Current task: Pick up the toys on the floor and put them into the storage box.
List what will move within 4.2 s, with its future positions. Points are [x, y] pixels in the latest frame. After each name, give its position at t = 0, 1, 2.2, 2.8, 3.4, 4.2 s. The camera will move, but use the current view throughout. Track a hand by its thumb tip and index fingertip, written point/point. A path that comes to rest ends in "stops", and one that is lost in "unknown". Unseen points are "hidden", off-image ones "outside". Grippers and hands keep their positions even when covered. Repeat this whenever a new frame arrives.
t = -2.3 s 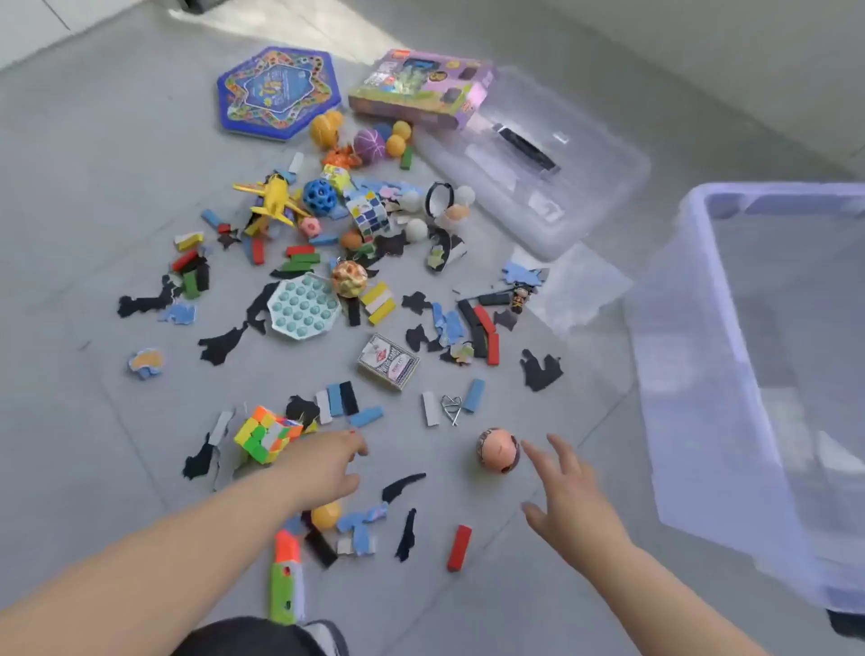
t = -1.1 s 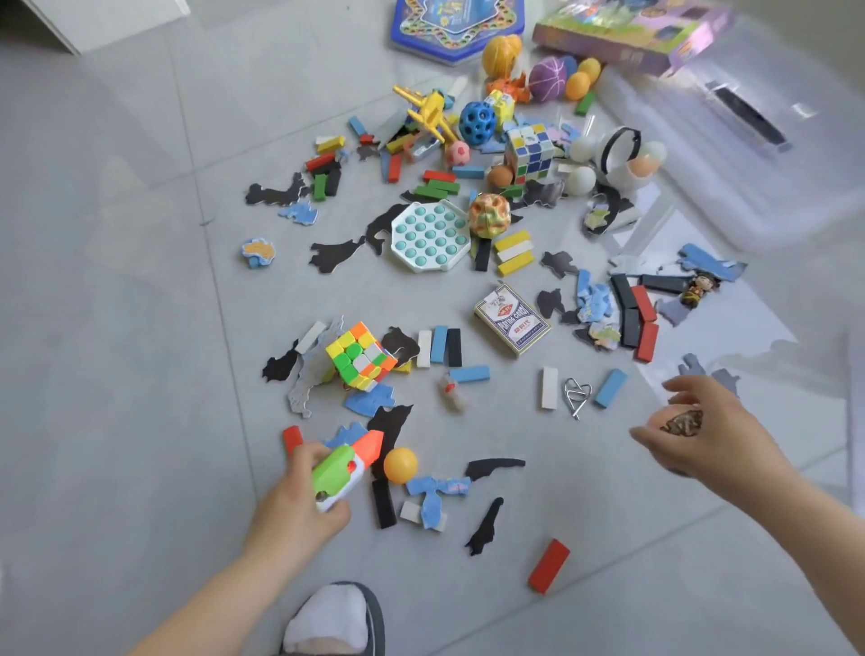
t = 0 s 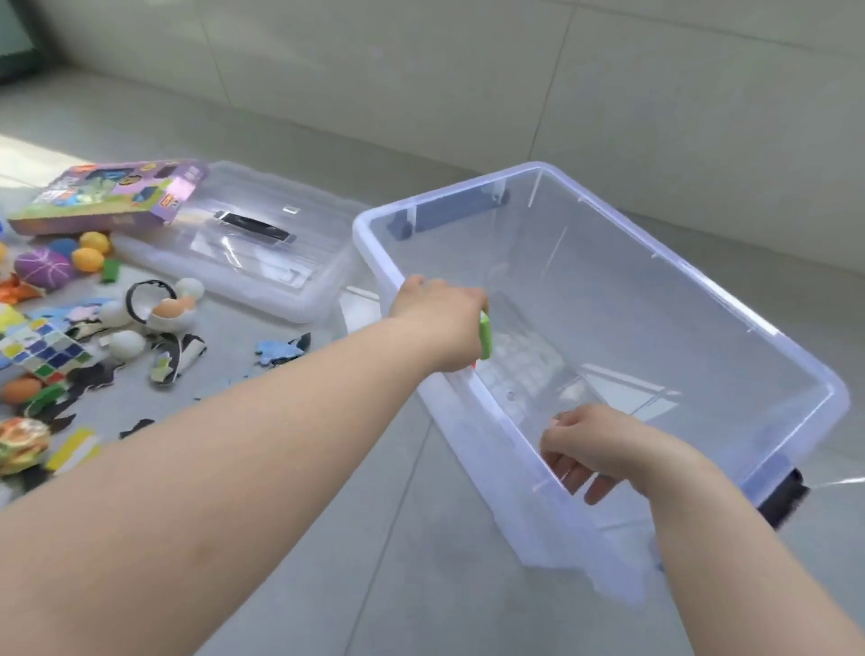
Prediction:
green and orange toy knife: [484, 335] [398, 447] stops
red block: hidden outside hidden [274, 522] [228, 552] [447, 333]
metal wire puzzle: [218, 553] [218, 553] [218, 553] [218, 553] [223, 559] [433, 322]
white block: [184, 571] [184, 571] [184, 571] [184, 571] [175, 578] outside
curved black puzzle piece: hidden outside outside [162, 600] [172, 557] [132, 651]
left hand: [470, 326]/[476, 303] outside outside [144, 604]/[148, 580] [192, 578]/[157, 564] [146, 646]/outside
right hand: [551, 449]/[546, 473] outside [254, 550]/[258, 541] [264, 514]/[276, 497] [230, 553]/[235, 548] [428, 333]/[450, 339]

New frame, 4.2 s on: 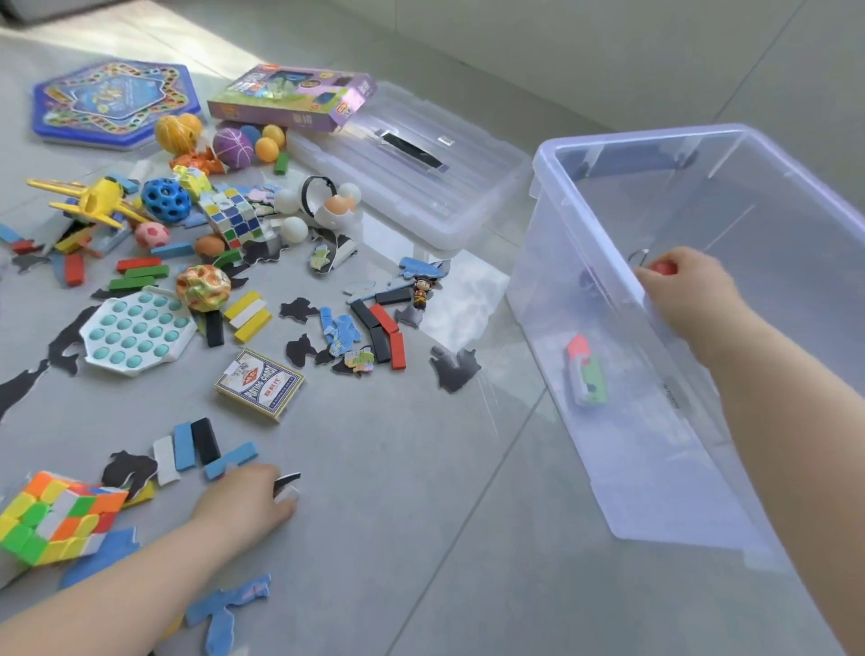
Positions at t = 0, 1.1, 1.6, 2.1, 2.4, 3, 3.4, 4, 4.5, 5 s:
red block: [664, 268] hidden [542, 408] stops
metal wire puzzle: [638, 258] [567, 351] hidden hidden hidden hidden hidden hidden hidden hidden
white block: [286, 492] [616, 302] hidden hidden hidden hidden hidden hidden hidden hidden
forked black puzzle piece: [454, 368] [454, 368] [454, 368] [438, 394] [373, 451] [581, 237] hidden hidden hidden hidden
yellow ping-pong ball: [158, 615] [158, 615] [158, 615] [158, 615] [158, 615] [158, 615] [158, 615] [152, 616] outside hidden
narrow blue puzzle pieces: [224, 609] [224, 609] [224, 609] [224, 609] [224, 609] [224, 609] [224, 609] [195, 614] [212, 582] outside
left hand: [298, 479]/[275, 495] [609, 271]/[583, 281] [407, 385]/[401, 354] [431, 407]/[424, 369] [389, 441]/[369, 407] [578, 190]/[583, 179] [339, 398]/[346, 367] outside/[178, 589] outside/[72, 647] outside
right hand: [628, 268]/[638, 283] [661, 301]/[656, 271] [535, 324]/[532, 284] [527, 296]/[544, 238] [524, 302]/[532, 268] [602, 362]/[597, 330] [544, 315]/[550, 271] outside/[217, 643] [210, 588]/[209, 572] outside/[191, 646]

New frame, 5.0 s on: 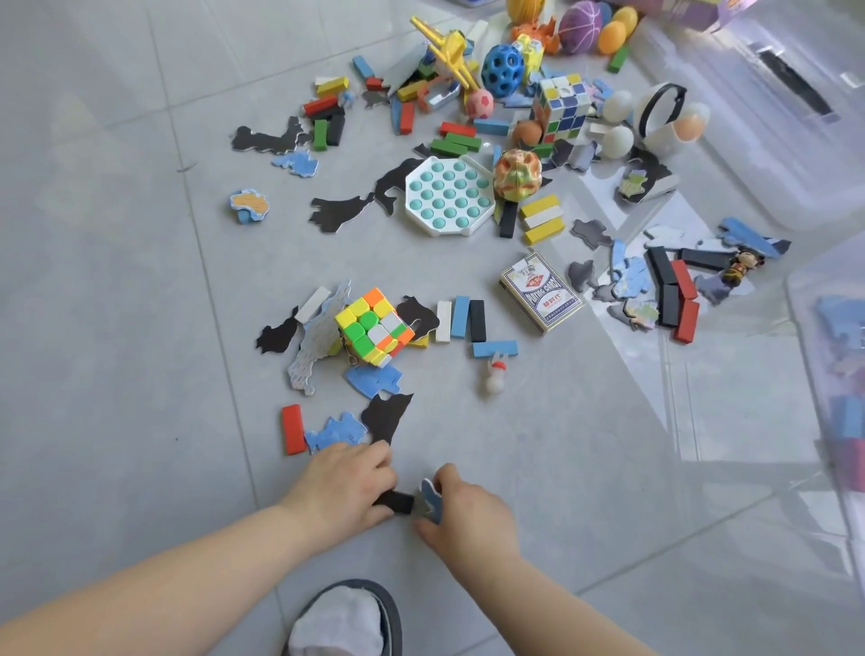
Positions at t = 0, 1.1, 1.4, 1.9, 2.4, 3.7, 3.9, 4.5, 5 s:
yellow ping-pong ball: hidden [382, 454] hidden hidden hidden hidden outside outside outside
narrow blue puzzle pieces: [431, 499] [472, 394] [488, 402] [495, 394] [502, 387] outside hidden hidden hidden
black block: [395, 502] [400, 453] [404, 442] [398, 434] [390, 433] outside outside hidden hidden
blue block: [495, 349] [479, 357] [490, 363] [484, 364] [489, 385] outside hidden hidden hidden
large black and blue puzzle piece: [385, 417] [396, 409] [404, 417] [386, 460] stops
left hand: [363, 583]/[357, 525] [386, 529]/[381, 477] [408, 436]/[412, 420] [404, 423]/[400, 404] [398, 435]/[387, 429] outside outside [545, 335]/[551, 328] [410, 427]/[402, 407]
right hand: [422, 499]/[440, 483] [469, 435]/[479, 413] [487, 393]/[490, 394] [490, 378]/[489, 343] [491, 387]/[499, 373] outside outside outside [521, 387]/[504, 353]

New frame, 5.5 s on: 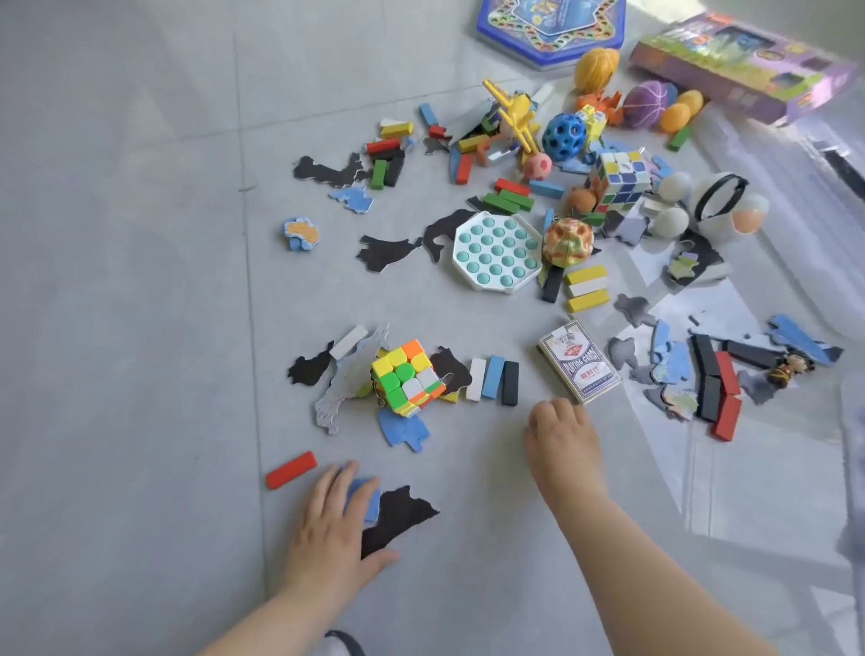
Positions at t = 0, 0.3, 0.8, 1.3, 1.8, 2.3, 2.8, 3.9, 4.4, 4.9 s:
large black and blue puzzle piece: [396, 517] [400, 520] [397, 480] [406, 480] [398, 477] [413, 467] [687, 379] hidden hidden hidden
jagged blue puzzle piece: [365, 500] [374, 496] [371, 470] [385, 481] [376, 513] [401, 507] [669, 447] hidden hidden hidden
blue block: [493, 377] [493, 377] hidden hidden hidden [522, 392] outside hidden hidden hidden
black block: [510, 383] [510, 383] hidden hidden hidden hidden outside hidden hidden hidden
white block: [476, 379] [476, 379] [476, 374] [477, 370] [469, 353] [469, 353] [469, 353] [469, 353] [469, 353] [447, 341]
bright Rubik's cube: [407, 377] [407, 377] [407, 377] [407, 377] [407, 377] [407, 377] [407, 377] [407, 377] [422, 374] [366, 365]
left hand: [400, 608]/[382, 494] [389, 542]/[386, 479] [383, 496]/[391, 467] [404, 497]/[389, 433] [396, 488]/[383, 482] [414, 488]/[410, 482] [686, 418]/[689, 398] [768, 422]/[728, 419] [443, 388]/[421, 318] [387, 393]/[380, 314]
right hand: [537, 452]/[537, 430] [528, 407]/[526, 388] [463, 375]/[493, 335] [482, 383]/[490, 354] [471, 389]/[491, 360] [516, 398]/[513, 389] outside outside [515, 368]/[514, 339] [430, 360]/[453, 324]

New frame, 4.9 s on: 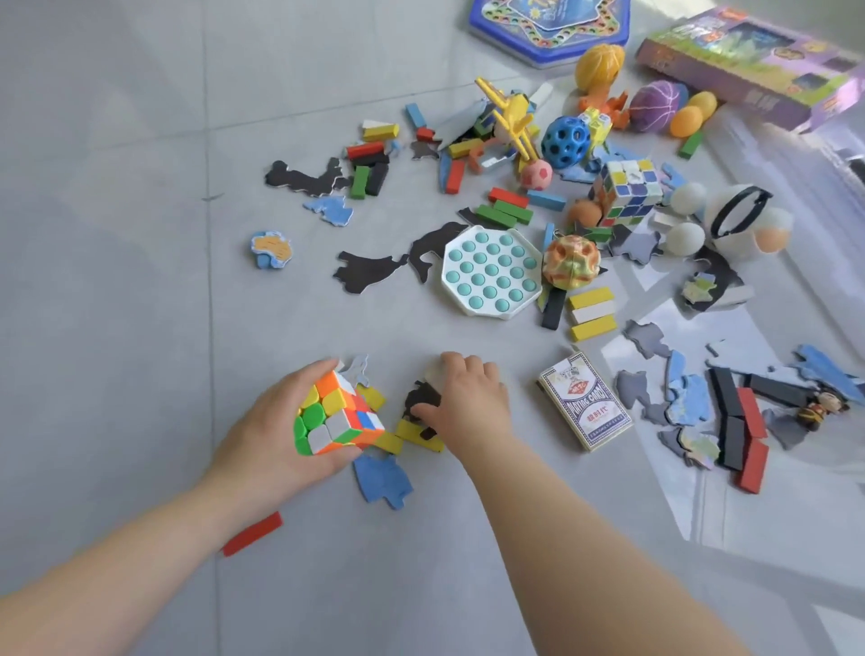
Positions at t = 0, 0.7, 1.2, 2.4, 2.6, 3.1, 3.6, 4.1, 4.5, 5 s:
white block: [434, 377] [460, 396] [480, 412] hidden hidden hidden hidden hidden hidden hidden
bright Rubik's cube: [337, 414] [372, 606] [370, 596] [370, 596] [370, 596] [370, 596] [370, 596] [370, 596] [373, 596] [377, 597]
rounded black puzzle piece: [422, 400] [430, 415] [460, 407] [535, 418] [578, 405] [591, 440] [619, 456] hidden outside outside
yellow block: [420, 436] [420, 436] [420, 436] [525, 400] [547, 403] [598, 411] outside hidden hidden hidden
yellow block: [388, 442] [388, 442] [382, 447] [381, 497] [380, 478] [394, 475] [391, 458] outside outside hidden
wide blue puzzle piece: [383, 479] [383, 479] [383, 479] [383, 479] [383, 479] [401, 504] [408, 477] outside outside hidden
playing card box: [584, 400] [584, 400] [584, 400] [584, 400] [576, 387] [599, 401] [622, 463] hidden outside outside
left hand: [362, 447]/[353, 355] outside/[409, 562] [375, 519]/[383, 431] [402, 483]/[383, 481] [396, 461]/[381, 468] [416, 508]/[399, 470] [428, 466]/[407, 465] outside outside outside
right hand: [415, 399]/[441, 355] [448, 399]/[458, 378] [450, 411]/[473, 414] [518, 413]/[528, 408] [561, 410]/[582, 401] [574, 440]/[624, 392] [583, 458]/[613, 434] unknown

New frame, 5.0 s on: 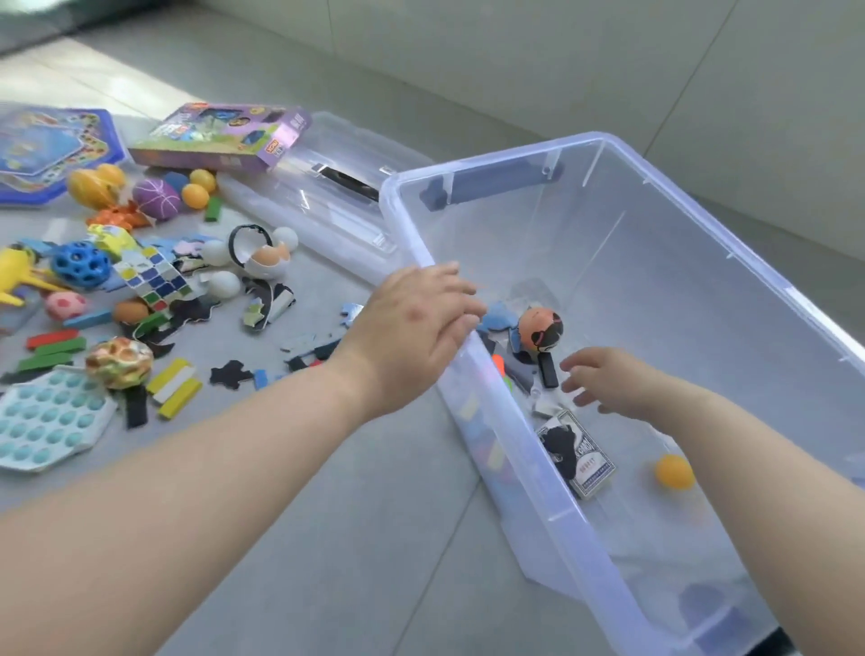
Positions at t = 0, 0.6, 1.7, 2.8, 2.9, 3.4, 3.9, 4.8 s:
bright Rubik's cube: outside outside [137, 569] [192, 528] [192, 531] [186, 429] [656, 393] [631, 500]
red block: hidden hidden outside outside outside outside [335, 195] [548, 391]
large grey puzzle piece: outside outside outside outside outside outside [357, 193] [571, 426]
left hand: [479, 312]/[483, 305] outside/[33, 641] outside outside outside outside [382, 216]/[350, 240] [443, 355]/[446, 330]
right hand: [571, 372]/[553, 373] [193, 333]/[211, 330] [71, 655]/[69, 576] [125, 572]/[128, 508] [123, 574]/[125, 509] [117, 491]/[106, 389] [604, 404]/[620, 319] [644, 436]/[635, 406]

